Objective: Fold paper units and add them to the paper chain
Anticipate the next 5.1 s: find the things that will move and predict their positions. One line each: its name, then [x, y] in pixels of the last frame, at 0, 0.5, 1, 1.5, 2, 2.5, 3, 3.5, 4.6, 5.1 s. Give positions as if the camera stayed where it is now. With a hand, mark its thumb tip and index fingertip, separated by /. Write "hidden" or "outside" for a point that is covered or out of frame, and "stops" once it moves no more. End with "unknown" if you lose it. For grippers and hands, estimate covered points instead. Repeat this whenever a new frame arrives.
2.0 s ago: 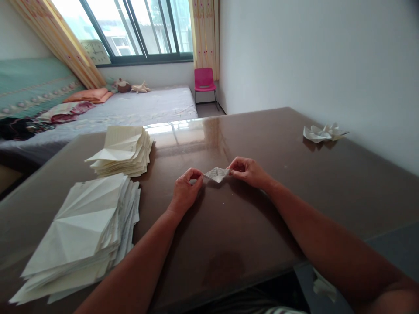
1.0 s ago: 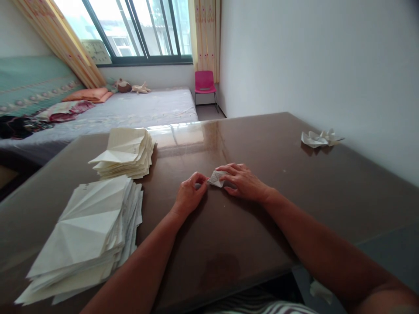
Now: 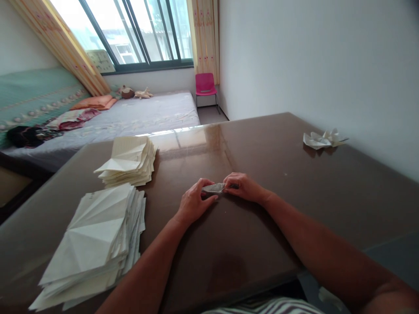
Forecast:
left hand: [215, 197]/[213, 186] [217, 197]/[222, 193] [216, 195]/[217, 198] [215, 188]/[208, 191] [217, 187]/[207, 179] [217, 189]/[213, 184] [216, 191]/[215, 193] [214, 191]/[212, 193] [210, 190]/[212, 189] [214, 189]/[216, 188]
right hand: [225, 191]/[226, 192] [224, 196]/[222, 192] [223, 193]/[223, 193] [224, 186]/[228, 183] [224, 182]/[227, 173] [220, 189]/[221, 183] [221, 189]/[223, 189] [223, 192]/[222, 187] [223, 196]/[222, 194] [222, 193]/[219, 189]

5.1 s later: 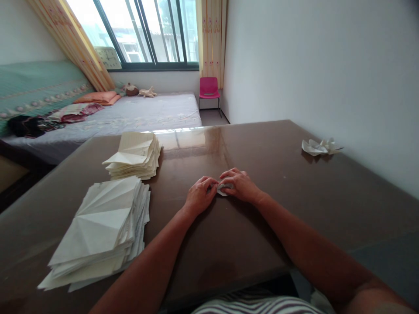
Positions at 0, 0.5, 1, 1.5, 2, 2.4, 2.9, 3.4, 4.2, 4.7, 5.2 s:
small folded paper boat: [221, 189] [241, 171] [304, 145] [298, 147] stops
creased white paper sheet: [98, 218] [98, 218] [98, 218] [98, 218] [98, 218] [98, 218] [98, 218] [102, 230] [106, 227] [104, 225] [105, 221]
left hand: [217, 186]/[219, 186] [208, 180]/[209, 175] [209, 180]/[208, 176] [208, 181]/[208, 177] [208, 181]/[209, 178] [205, 183]/[211, 182] [131, 167]/[130, 166] [137, 209]/[119, 198] [130, 205]/[114, 200] [136, 198]/[116, 194] [101, 201]/[104, 203]
right hand: [223, 191]/[221, 187] [246, 173]/[245, 173] [306, 150]/[305, 151] [301, 147]/[301, 147] unknown

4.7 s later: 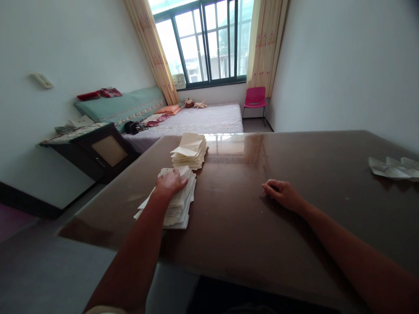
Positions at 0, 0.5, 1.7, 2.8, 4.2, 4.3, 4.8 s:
creased white paper sheet: [169, 191] [170, 188] [253, 185] [252, 183] [251, 184] [252, 184] [251, 181]
left hand: [188, 179]/[176, 174] [170, 174]/[170, 177] [245, 198]/[255, 196] [245, 189]/[249, 186] [249, 200]/[250, 197] [251, 198]/[248, 197] [244, 191]/[248, 186]
right hand: [264, 187]/[268, 195] [264, 188]/[268, 196] [274, 191]/[270, 193] [268, 183]/[270, 184] [267, 202]/[267, 186] [266, 199]/[266, 187] [263, 192]/[256, 179]

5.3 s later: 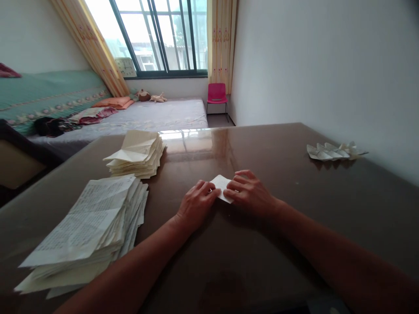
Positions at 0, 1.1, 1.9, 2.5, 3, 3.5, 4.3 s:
left hand: [216, 196]/[220, 191] [214, 199]/[217, 194] [214, 198]/[216, 195] [216, 202]/[217, 195] [219, 205]/[220, 194] [216, 206]/[219, 194] [214, 208]/[212, 202]
right hand: [228, 199]/[225, 197] [225, 184]/[230, 189] [224, 183]/[230, 186] [223, 182]/[229, 184] [228, 177]/[228, 170] [218, 233]/[219, 192] [218, 223]/[219, 191]

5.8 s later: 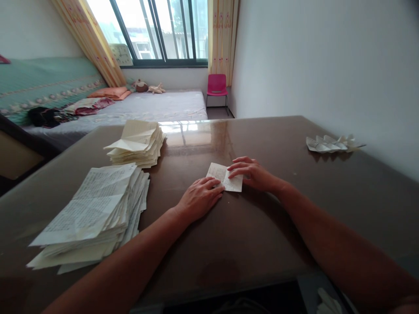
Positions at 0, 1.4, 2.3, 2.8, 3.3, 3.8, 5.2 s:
left hand: [221, 195]/[226, 189] [220, 196]/[224, 194] [226, 199]/[229, 188] [228, 199]/[230, 187] [228, 199]/[230, 188] [207, 187]/[215, 178] [219, 185]/[216, 187]
right hand: [238, 178]/[229, 178] [231, 176]/[235, 177] [231, 176]/[236, 178] [229, 180]/[228, 167] [240, 175]/[235, 162] [232, 180]/[224, 183] [234, 192]/[228, 188]

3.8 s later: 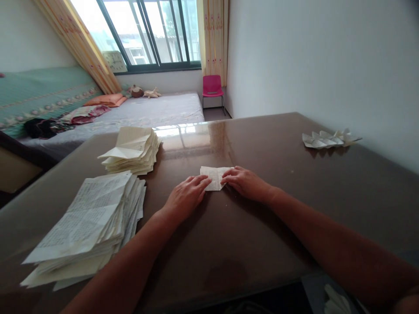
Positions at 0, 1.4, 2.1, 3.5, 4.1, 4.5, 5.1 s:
creased white paper sheet: [215, 178] [221, 184] stops
left hand: [204, 192]/[212, 181] [216, 188]/[214, 190] [214, 187]/[210, 189] [219, 206]/[221, 198] [227, 208]/[227, 200] [227, 209]/[231, 196] [231, 212]/[234, 197]
right hand: [229, 183]/[221, 186] [232, 194]/[225, 191] [230, 200]/[226, 196] [229, 197]/[226, 197] [228, 196]/[226, 194] [228, 189]/[225, 188] [230, 177]/[228, 177]

